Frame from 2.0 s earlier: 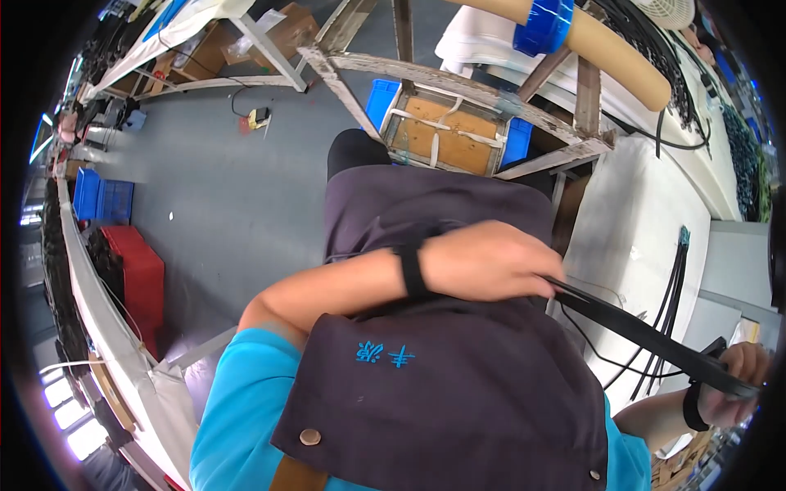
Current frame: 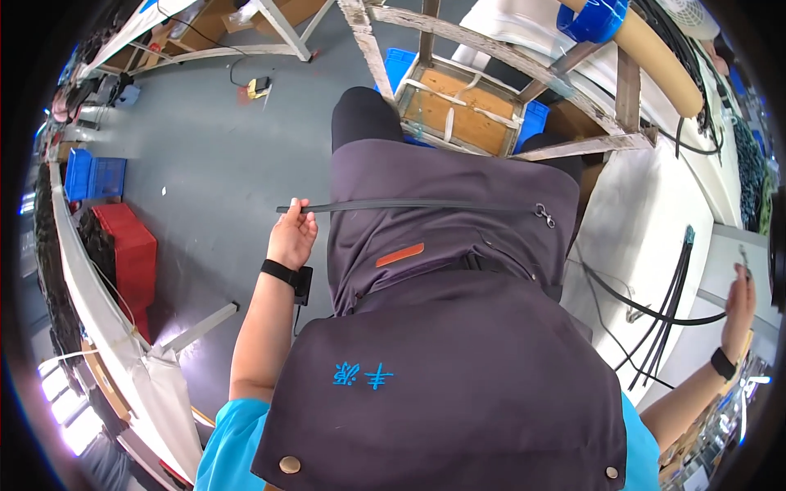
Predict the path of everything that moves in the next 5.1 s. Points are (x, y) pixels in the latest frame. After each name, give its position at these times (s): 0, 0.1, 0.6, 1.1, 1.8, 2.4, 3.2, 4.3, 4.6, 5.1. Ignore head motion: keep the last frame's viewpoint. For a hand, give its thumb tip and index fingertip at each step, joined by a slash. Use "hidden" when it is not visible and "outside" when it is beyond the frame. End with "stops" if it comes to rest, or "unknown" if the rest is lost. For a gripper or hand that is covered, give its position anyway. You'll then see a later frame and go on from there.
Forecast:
black strap with metal snap hook: (663, 318) (682, 326) (600, 285) (541, 208) (518, 207) (560, 198) (574, 169) (563, 179) (564, 173) (569, 190)
black strap with metal snap hook: (411, 205) (416, 201) (386, 189) (420, 177) (424, 160) stops
left hand: (295, 197)/(306, 201) (297, 193)/(308, 198) (273, 190)/(284, 198) (355, 177)/(372, 176) (516, 185)/(504, 178) (543, 171)/(534, 166) (532, 175)/(531, 166) (521, 198)/(524, 181) (514, 177)/(536, 171) (541, 182)/(550, 170)
right hand: (739, 275)/(734, 267) (763, 302)/(757, 286) (627, 226)/(600, 231) (548, 211)/(536, 210) (518, 220)/(541, 167) (542, 206)/(553, 188) (561, 176)/(572, 158) (548, 181)/(558, 162) (551, 180)/(563, 161) (549, 192)/(562, 171)

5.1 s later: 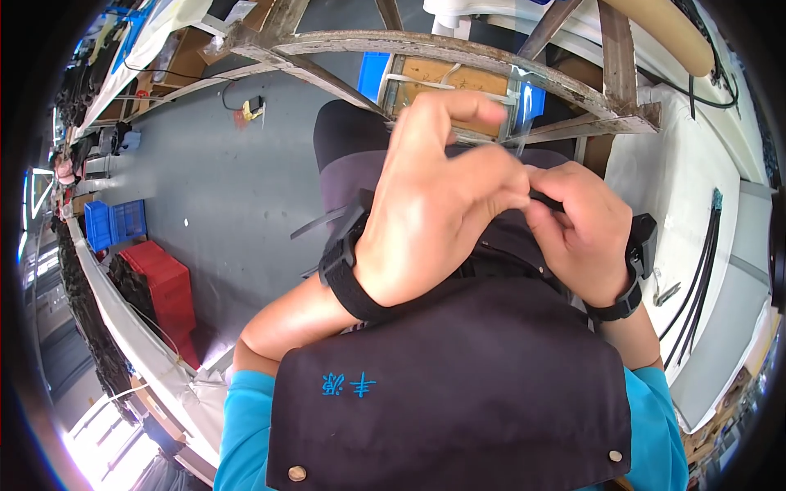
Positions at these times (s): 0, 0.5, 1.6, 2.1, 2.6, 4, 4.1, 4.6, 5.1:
black strap with metal snap hook: (544, 200) (535, 203) (545, 207) (541, 200) (540, 204) (522, 203) (528, 212) (574, 230) (548, 232)
small metal thread snips: (668, 293) (668, 293) (668, 293) (668, 293) (668, 293) (668, 293) (668, 293) (674, 294) (584, 210)
left hand: (508, 196)/(512, 184) (512, 175)/(499, 153) (523, 156)/(521, 166) (522, 199)/(531, 175) (516, 187)/(521, 171) (504, 202)/(506, 185) (487, 194)/(491, 178) (490, 196)/(491, 175) (488, 207)/(490, 183)
right hand: (523, 202)/(532, 177) (515, 214)/(530, 188) (519, 219)/(539, 185) (541, 181)/(554, 198) (538, 207)/(544, 189) (538, 196)/(529, 217) (541, 195)/(520, 210) (667, 293)/(672, 297) (598, 209)/(579, 216)

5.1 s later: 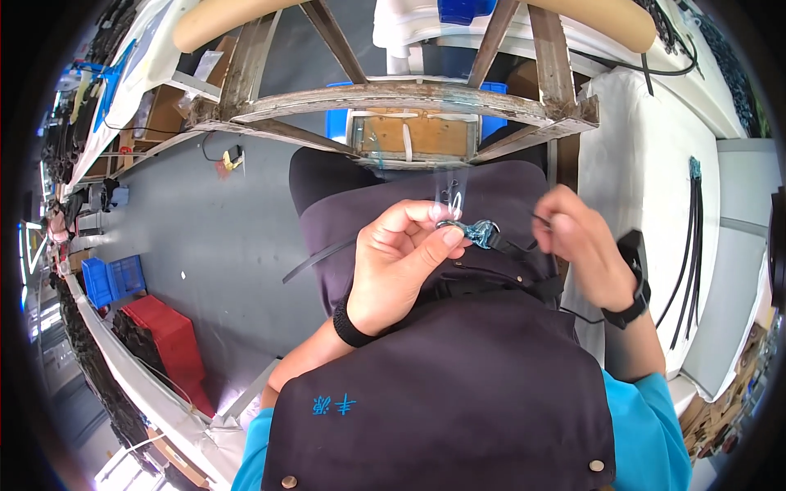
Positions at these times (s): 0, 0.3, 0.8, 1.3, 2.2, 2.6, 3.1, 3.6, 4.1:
black strap with metal snap hook: (512, 249) (504, 252) (546, 258) (544, 262) (704, 365) (725, 386) (681, 275) (697, 207) (691, 253)
small metal thread snips: (543, 222) (460, 216) (648, 274) (657, 289) stops
left hand: (450, 235)/(450, 211) (461, 241)/(461, 220) (443, 235)/(440, 219) (485, 236)/(487, 215) (469, 229)/(481, 201) (466, 200)/(479, 189) (433, 194)/(444, 189) (401, 195)/(404, 186) (432, 205)/(424, 184)
right hand: (561, 217)/(546, 226) (474, 213)/(479, 213) (652, 262)/(648, 269) (554, 260)/(572, 224) (751, 304)/(732, 291) unknown

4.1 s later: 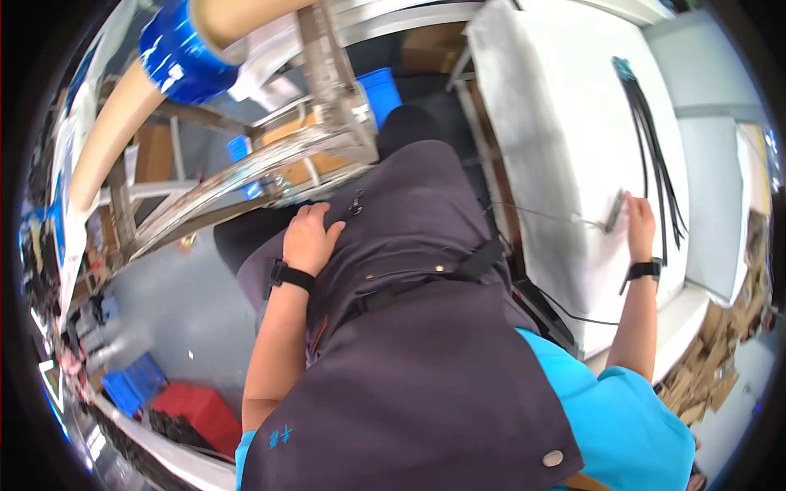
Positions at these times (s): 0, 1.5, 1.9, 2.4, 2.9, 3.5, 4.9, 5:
black strap with metal snap hook: (344, 216) hidden (401, 191) (378, 193) (399, 205) (405, 207) (399, 202) (400, 200)
left hand: (340, 225)/(326, 209) (280, 202)/(270, 189) (284, 240)/(289, 228) (285, 275)/(286, 264) (282, 266)/(287, 259) (281, 262)/(288, 257) (300, 276)/(298, 265) (300, 276)/(298, 264)

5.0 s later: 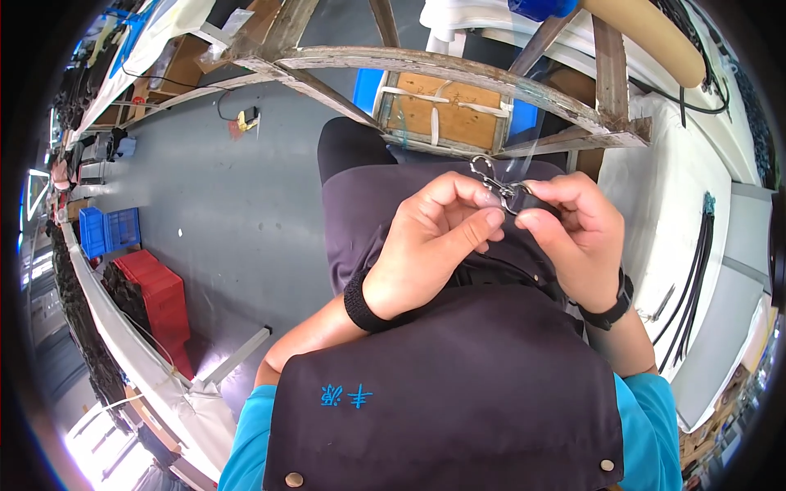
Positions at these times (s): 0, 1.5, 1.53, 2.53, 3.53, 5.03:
black strap with metal snap hook: (536, 203) (546, 218) (547, 218) (540, 207) (547, 207) (554, 209)
left hand: (493, 214)/(492, 203) (515, 206)/(503, 185) (515, 204)/(498, 181) (523, 192)/(526, 185) (532, 195)/(538, 184) (513, 208)/(521, 179)
right hand: (527, 222)/(531, 192) (523, 228)/(528, 203) (521, 231)/(527, 203) (543, 202)/(552, 206) (550, 213)/(557, 208) (543, 220)/(555, 164)

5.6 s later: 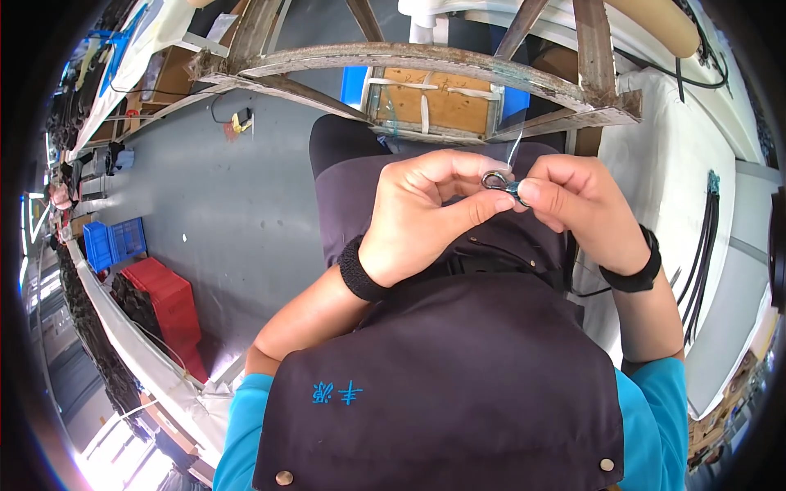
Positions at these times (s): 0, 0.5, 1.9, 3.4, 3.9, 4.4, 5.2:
black strap with metal snap hook: (518, 191) (542, 209) (520, 209) (515, 236) (657, 315) (711, 442) (698, 228)
small metal thread snips: (674, 279) (674, 279) (481, 167) (671, 291) stops
left hand: (497, 206)/(503, 167) (471, 185)/(474, 168) (474, 191)/(474, 174) (487, 250)/(486, 230) (409, 171)/(444, 136) (443, 133)/(468, 132) (428, 136)/(439, 138)
right hand: (527, 186)/(527, 206) (575, 205)/(569, 188) (502, 158)/(501, 186) (516, 239)/(495, 233) (709, 232)/(661, 229) unknown

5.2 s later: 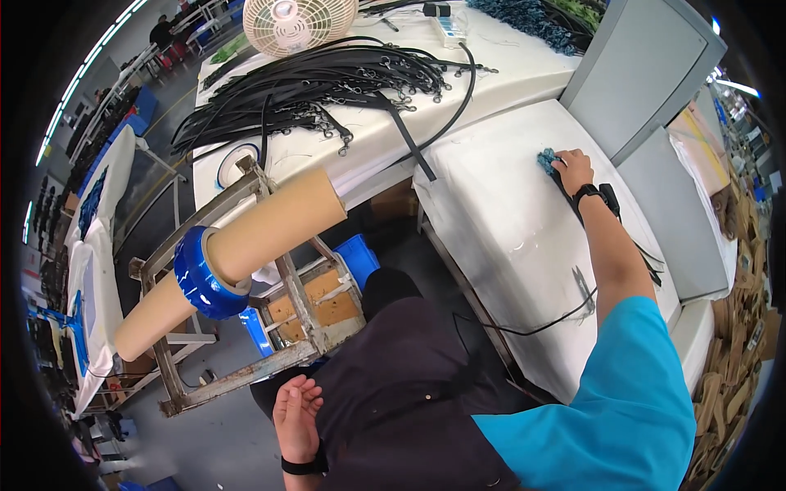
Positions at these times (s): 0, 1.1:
right hand: (556, 162)/(558, 157) (429, 181)/(418, 194)

